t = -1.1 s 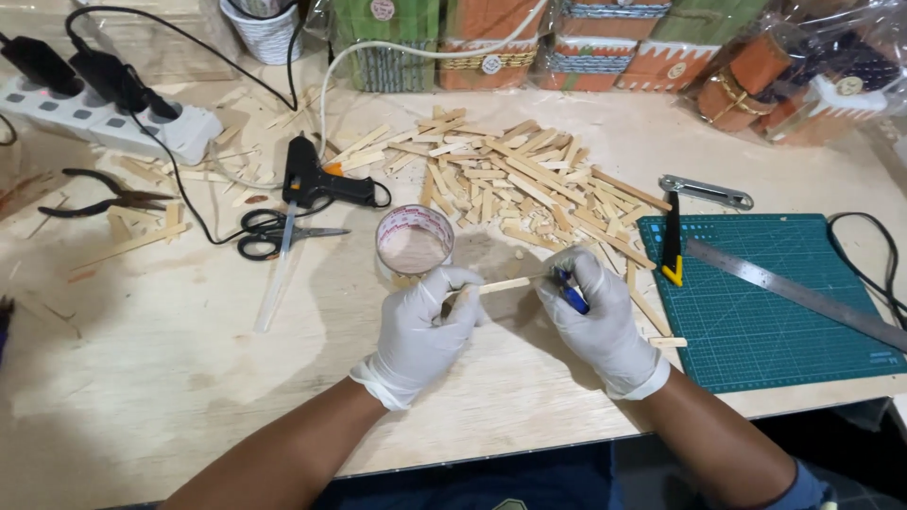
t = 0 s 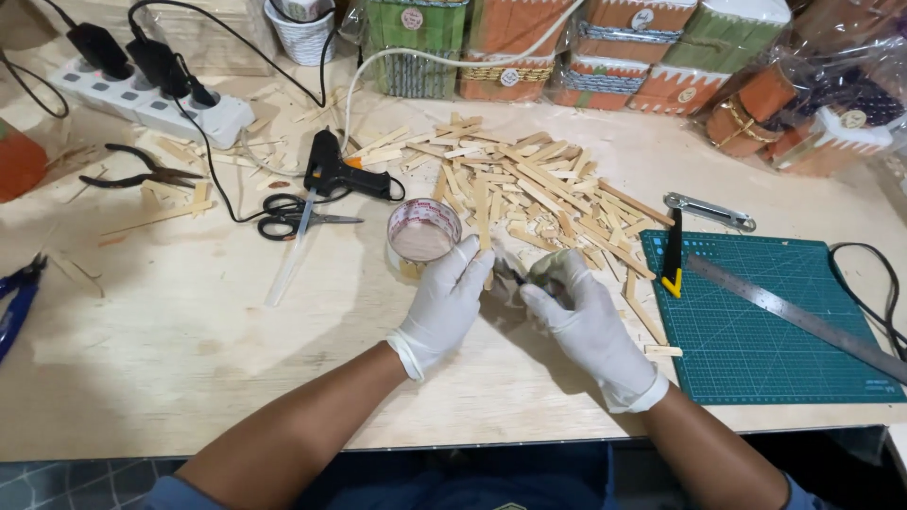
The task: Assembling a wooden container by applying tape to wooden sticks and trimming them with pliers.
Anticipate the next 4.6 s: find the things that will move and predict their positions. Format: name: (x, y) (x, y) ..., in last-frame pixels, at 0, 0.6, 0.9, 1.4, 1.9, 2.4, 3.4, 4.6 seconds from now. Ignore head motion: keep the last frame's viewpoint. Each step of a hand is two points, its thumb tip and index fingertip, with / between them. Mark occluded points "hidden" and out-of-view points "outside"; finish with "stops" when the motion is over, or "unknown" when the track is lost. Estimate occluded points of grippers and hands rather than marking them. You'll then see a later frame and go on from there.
flat wooden stick: (483, 227) (506, 241) (508, 244) (512, 247) (511, 248) (511, 246) (517, 254) (519, 253)
blue-handled cutting pliers: (530, 285) (541, 265) (535, 279) (535, 285) stops
left hand: (487, 251)/(491, 255) (485, 262)/(488, 259) (482, 265)/(483, 276) (485, 269)/(488, 279) (484, 269)/(487, 277) (484, 265)/(501, 269) (490, 276)/(498, 275) (489, 277)/(501, 275)
right hand: (522, 291)/(534, 276) (548, 272)/(538, 283) (541, 282)/(531, 285) (536, 288)/(526, 280) (537, 295)/(545, 280) (540, 294)/(556, 296) (535, 290)/(525, 264) (528, 290)/(519, 274)

